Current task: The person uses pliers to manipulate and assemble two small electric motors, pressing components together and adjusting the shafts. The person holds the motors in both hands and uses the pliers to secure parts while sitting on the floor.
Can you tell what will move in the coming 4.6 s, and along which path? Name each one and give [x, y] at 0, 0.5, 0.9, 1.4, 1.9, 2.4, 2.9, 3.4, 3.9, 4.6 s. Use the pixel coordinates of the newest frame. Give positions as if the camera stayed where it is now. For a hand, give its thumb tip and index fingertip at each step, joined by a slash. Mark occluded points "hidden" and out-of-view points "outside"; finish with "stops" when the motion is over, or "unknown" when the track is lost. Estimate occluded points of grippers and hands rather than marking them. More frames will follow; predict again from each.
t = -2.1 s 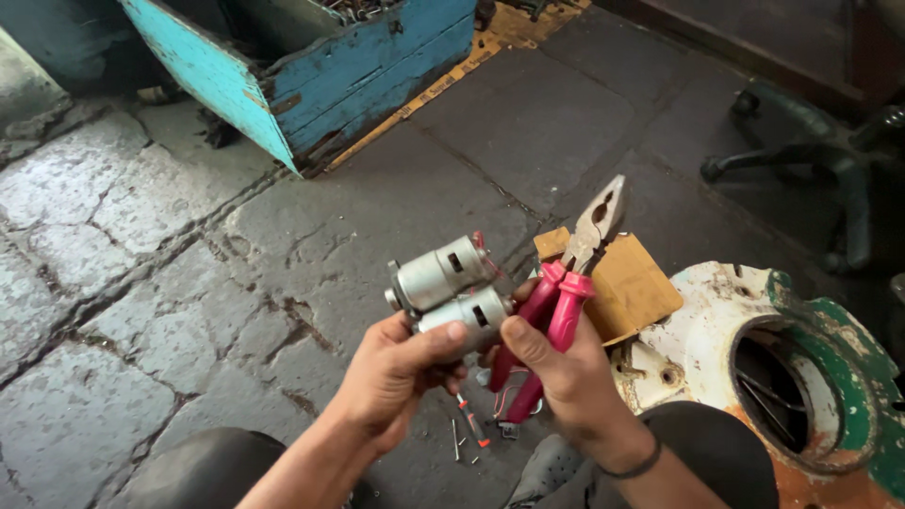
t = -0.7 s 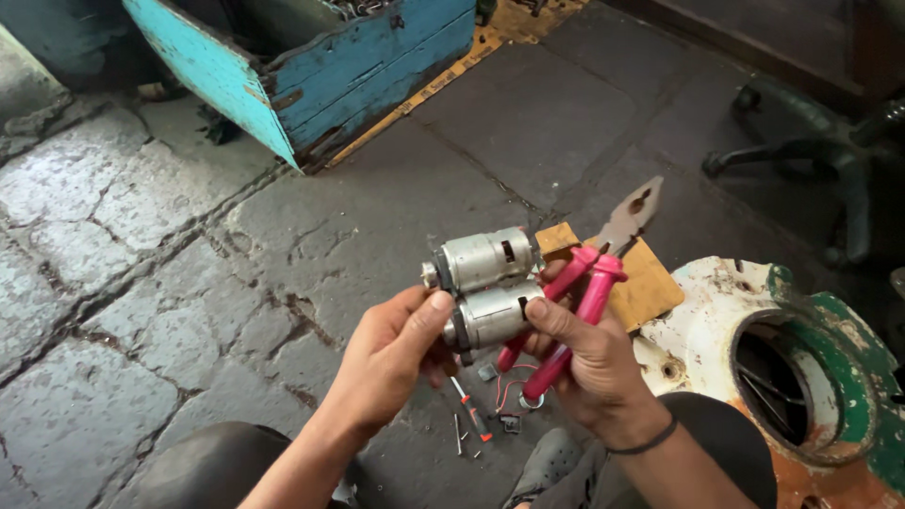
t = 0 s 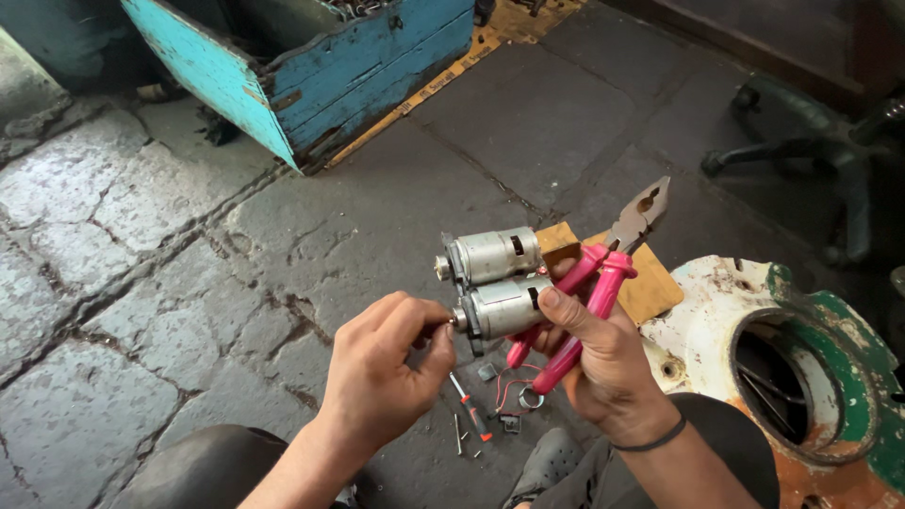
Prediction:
twin silver motor assembly: [499, 283] [494, 286] [492, 290] [502, 288] [503, 290] [490, 303] [485, 310] [479, 317] [481, 394] [340, 223]
pink-handled pliers: [605, 263] [606, 261] [611, 262] [614, 261] [612, 261] [598, 263] [591, 267] [581, 269] [554, 292] [465, 339]
left hand: [447, 329]/[441, 321] [440, 327]/[441, 337] [441, 332]/[444, 343] [459, 343]/[453, 334] [426, 297]/[425, 314] [422, 307]/[416, 303] [418, 311]/[418, 317] [414, 317]/[417, 327] [444, 323]/[455, 345] [317, 202]/[328, 208]
right hand: [551, 293]/[552, 268] [541, 299]/[548, 270] [538, 303]/[559, 270] [552, 294]/[564, 268] [555, 295]/[561, 269] [544, 306]/[551, 274] [536, 316]/[544, 285] [521, 325]/[534, 295] [520, 377]/[512, 327] [472, 363]/[465, 316]

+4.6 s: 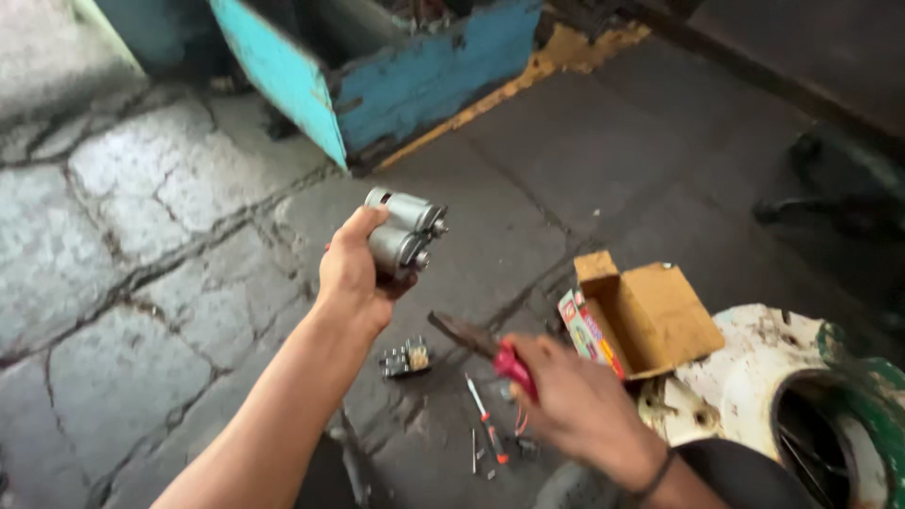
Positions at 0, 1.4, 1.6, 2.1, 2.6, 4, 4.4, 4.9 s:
twin silver motor assembly: [402, 232] [406, 238] [412, 236] [412, 235] [414, 236] [405, 245] [409, 244] [420, 248]
pink-handled pliers: [509, 361] [526, 289] [527, 312] [484, 386] [501, 353] [534, 307] [537, 304] [541, 303]
left hand: [385, 210]/[391, 216] [389, 219]/[391, 225] [394, 219]/[395, 224] [386, 218]/[399, 213] [396, 218]/[398, 222] [389, 217]/[395, 223] [392, 211]/[396, 222] [402, 217]/[403, 225]
right hand: [514, 385]/[511, 338] [561, 304]/[548, 271] [551, 343]/[533, 313] [496, 416]/[475, 441] [489, 390]/[493, 378] [540, 335]/[551, 275] [550, 330]/[555, 273] [562, 325]/[563, 269]

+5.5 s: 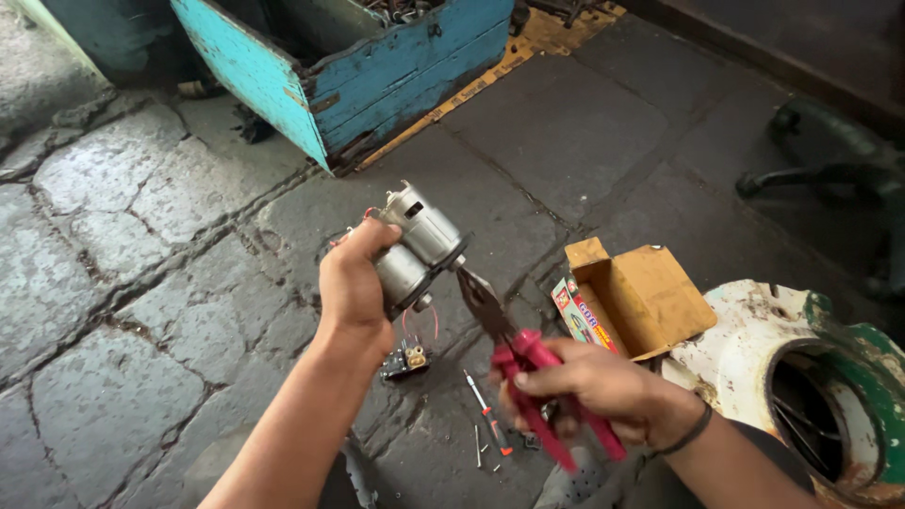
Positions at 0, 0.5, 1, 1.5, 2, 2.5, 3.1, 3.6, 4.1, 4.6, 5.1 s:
twin silver motor assembly: [409, 250] [404, 246] [394, 252] [392, 250] [401, 248] [405, 249] [419, 256] [424, 256] [427, 258] [433, 263] [434, 263]
pink-handled pliers: [516, 352] [555, 311] [485, 381] [500, 338] [497, 355] [508, 321] [512, 321] [514, 328] [518, 328] [525, 340] [520, 340]
left hand: [389, 226]/[402, 226] [370, 221]/[381, 223] [360, 224]/[371, 229] [372, 220]/[371, 227] [378, 223]/[383, 229] [369, 217]/[391, 235] [383, 222]/[403, 238] [391, 222]/[409, 239] [395, 222]/[414, 238] [404, 223]/[420, 241] [404, 223]/[425, 244]
right hand: [521, 371]/[504, 363] [543, 345]/[536, 322] [488, 415]/[469, 378] [505, 362]/[501, 308] [494, 387]/[485, 348] [493, 339]/[499, 298] [499, 334]/[502, 291] [506, 338]/[501, 299] [508, 340]/[501, 298] [515, 336]/[499, 294] [510, 331]/[502, 295]

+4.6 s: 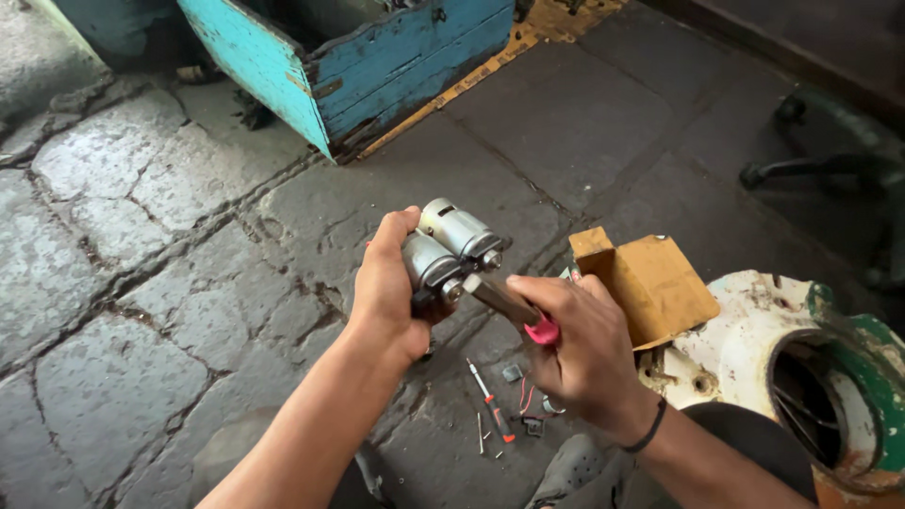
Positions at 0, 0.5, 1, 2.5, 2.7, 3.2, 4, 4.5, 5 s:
twin silver motor assembly: [443, 249] [443, 249] [444, 250] [450, 251] [455, 258] [489, 244] [481, 244] stops
pink-handled pliers: [537, 327] [532, 326] [520, 313] [525, 322] [584, 286] [569, 286] [543, 297] stops
left hand: [414, 208]/[429, 227] [414, 208]/[434, 230] [410, 210]/[424, 229] [424, 210]/[440, 221] [447, 217]/[450, 229] [462, 214]/[479, 230] [448, 208]/[468, 218] stops
right hand: [526, 323]/[512, 279] [521, 318]/[514, 281] [526, 322]/[510, 279] [527, 323]/[517, 284] [534, 302]/[540, 276] [509, 301]/[521, 277] [512, 294]/[501, 294] [511, 293]/[510, 286] [503, 304]/[507, 294]

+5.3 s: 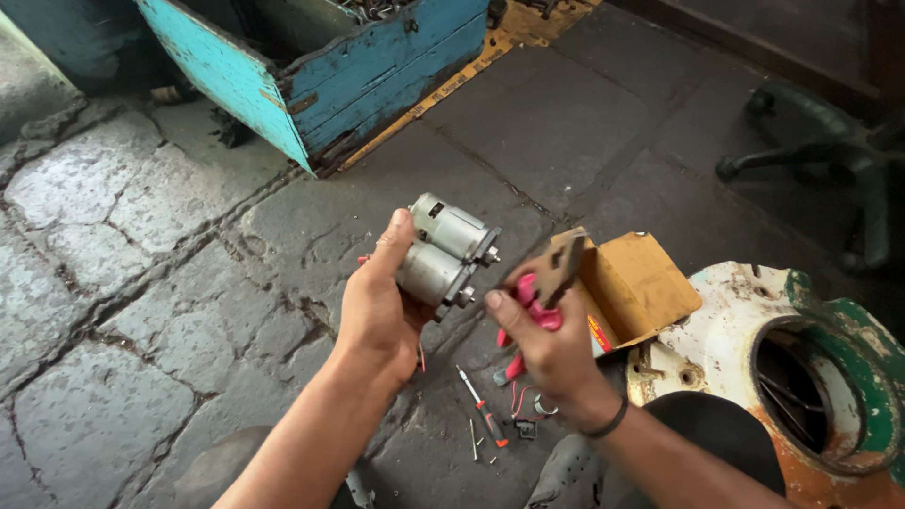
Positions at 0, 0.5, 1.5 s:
right hand: [492, 300]/[503, 285] [496, 291]/[510, 264] [484, 302]/[502, 285]

